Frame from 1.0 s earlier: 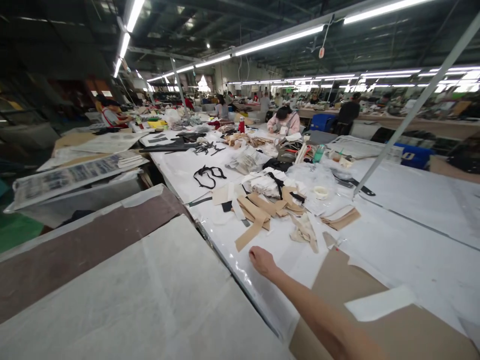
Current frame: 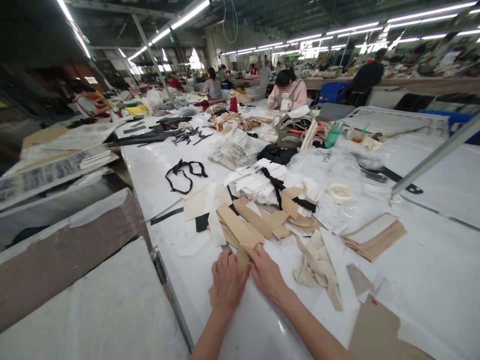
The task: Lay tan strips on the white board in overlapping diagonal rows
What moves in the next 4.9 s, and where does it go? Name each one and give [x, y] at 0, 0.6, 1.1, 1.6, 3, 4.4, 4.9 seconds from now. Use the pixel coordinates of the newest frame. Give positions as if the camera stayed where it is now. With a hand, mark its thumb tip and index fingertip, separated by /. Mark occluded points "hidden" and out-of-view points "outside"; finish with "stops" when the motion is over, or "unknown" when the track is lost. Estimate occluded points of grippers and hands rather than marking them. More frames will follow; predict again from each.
bundle of tan strips: [240, 227] [241, 227] [243, 230] [240, 226] [235, 233] outside outside
single tan strip: [235, 266] hidden hidden hidden hidden [283, 344] outside
right hand: [255, 264]/[246, 250] [258, 264]/[243, 253] [258, 256]/[246, 251] [277, 267]/[268, 261] [269, 281]/[263, 270] outside unknown

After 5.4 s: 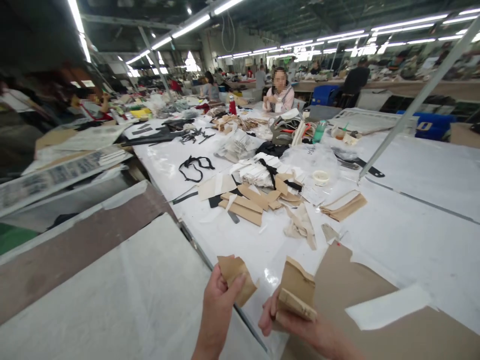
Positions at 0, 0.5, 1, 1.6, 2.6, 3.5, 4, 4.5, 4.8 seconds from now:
bundle of tan strips: [297, 293] outside [243, 339] outside outside outside [53, 340] [50, 338] [63, 320]
single tan strip: [237, 278] outside hidden outside hidden outside outside outside outside
left hand: [244, 275]/[232, 259] outside unknown
right hand: [279, 314]/[273, 313] outside outside/[228, 357] outside outside outside [20, 349]/[30, 341] [19, 345]/[29, 340] [36, 326]/[45, 317]

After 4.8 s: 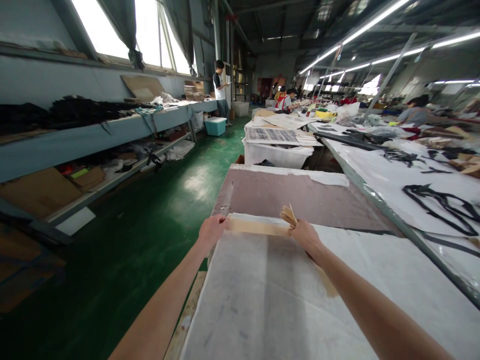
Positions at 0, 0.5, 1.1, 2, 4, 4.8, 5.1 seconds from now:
bundle of tan strips: [307, 246] [303, 231] [301, 236] hidden hidden hidden hidden
single tan strip: [258, 228] [259, 220] [260, 221] [272, 218] stops
left hand: [228, 221]/[228, 227] [234, 213]/[232, 217] [240, 220]/[243, 222] unknown

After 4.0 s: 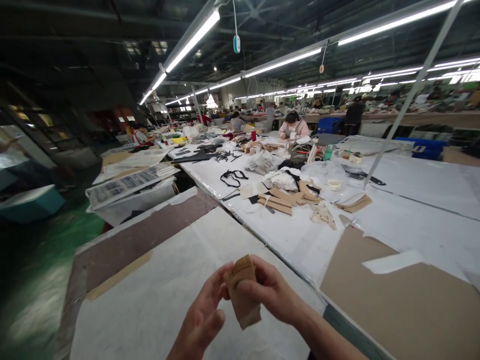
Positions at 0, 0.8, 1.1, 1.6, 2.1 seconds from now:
bundle of tan strips: [243, 290] [305, 329] [327, 343] outside outside

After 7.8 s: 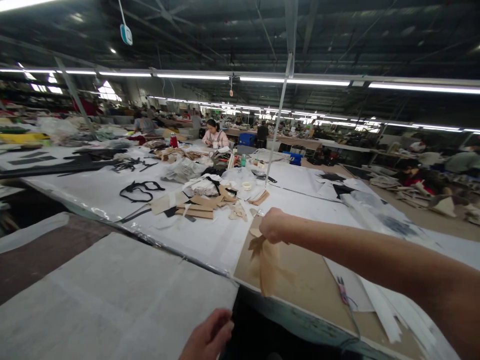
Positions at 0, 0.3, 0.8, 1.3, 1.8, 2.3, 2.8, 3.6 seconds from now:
bundle of tan strips: [266, 255] [247, 260] [254, 267] [239, 304] [231, 306] [188, 358] outside outside
right hand: [275, 241]/[272, 241] [259, 250]/[257, 251] [278, 269]/[283, 277] [259, 335]/[232, 327] [221, 303]/[209, 312] outside outside outside

